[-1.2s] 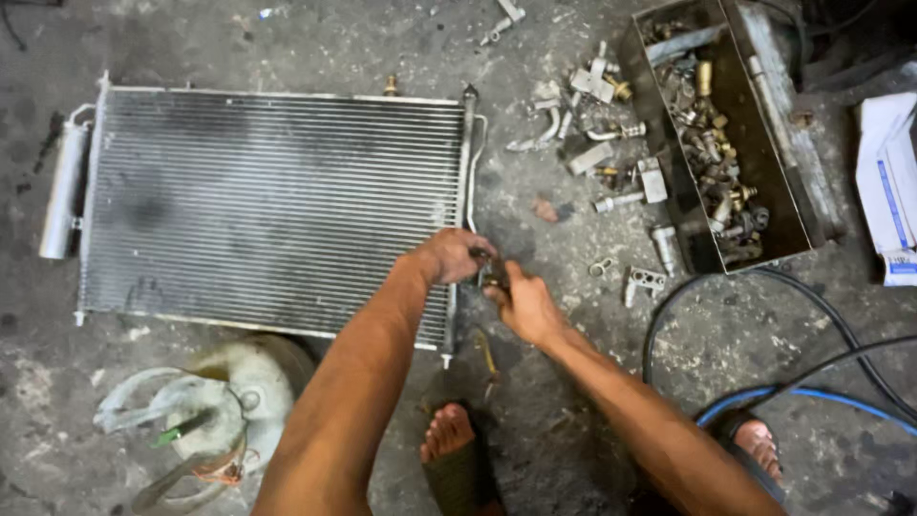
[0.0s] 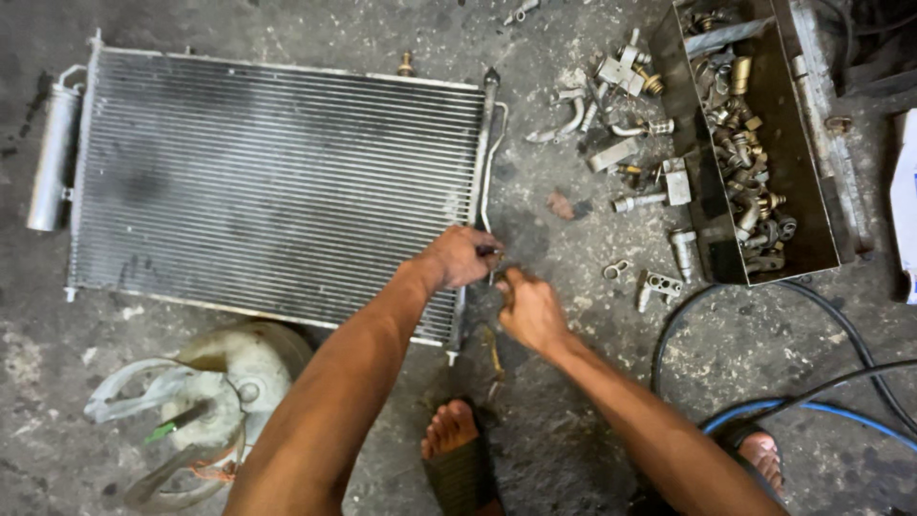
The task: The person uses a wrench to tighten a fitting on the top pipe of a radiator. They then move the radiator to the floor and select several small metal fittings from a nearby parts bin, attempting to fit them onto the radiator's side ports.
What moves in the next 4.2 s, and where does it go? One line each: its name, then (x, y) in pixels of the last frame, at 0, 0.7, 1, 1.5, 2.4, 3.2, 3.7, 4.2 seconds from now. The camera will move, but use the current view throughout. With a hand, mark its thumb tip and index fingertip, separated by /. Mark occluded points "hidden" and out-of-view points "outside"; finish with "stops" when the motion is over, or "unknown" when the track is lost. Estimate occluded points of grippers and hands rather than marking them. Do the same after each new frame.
small dark metal fitting: (502, 278) (567, 263) (718, 197) hidden hidden hidden hidden hidden
small grey metal fitting: hidden hidden hidden hidden (513, 259) (499, 255) (502, 258) (535, 252)
left hand: (493, 260)/(498, 251) (481, 269)/(488, 260) (479, 272)/(483, 261) (477, 276)/(486, 267) (482, 262)/(490, 255) (477, 261)/(484, 247) (485, 260)/(483, 249) (481, 231)/(476, 223)
right hand: (506, 295)/(510, 284) (553, 259)/(559, 257) (707, 190)/(706, 189) (685, 110)/(708, 101) (515, 263)/(511, 247) (491, 260)/(495, 239) (491, 259)/(493, 234) (513, 238)/(514, 220)

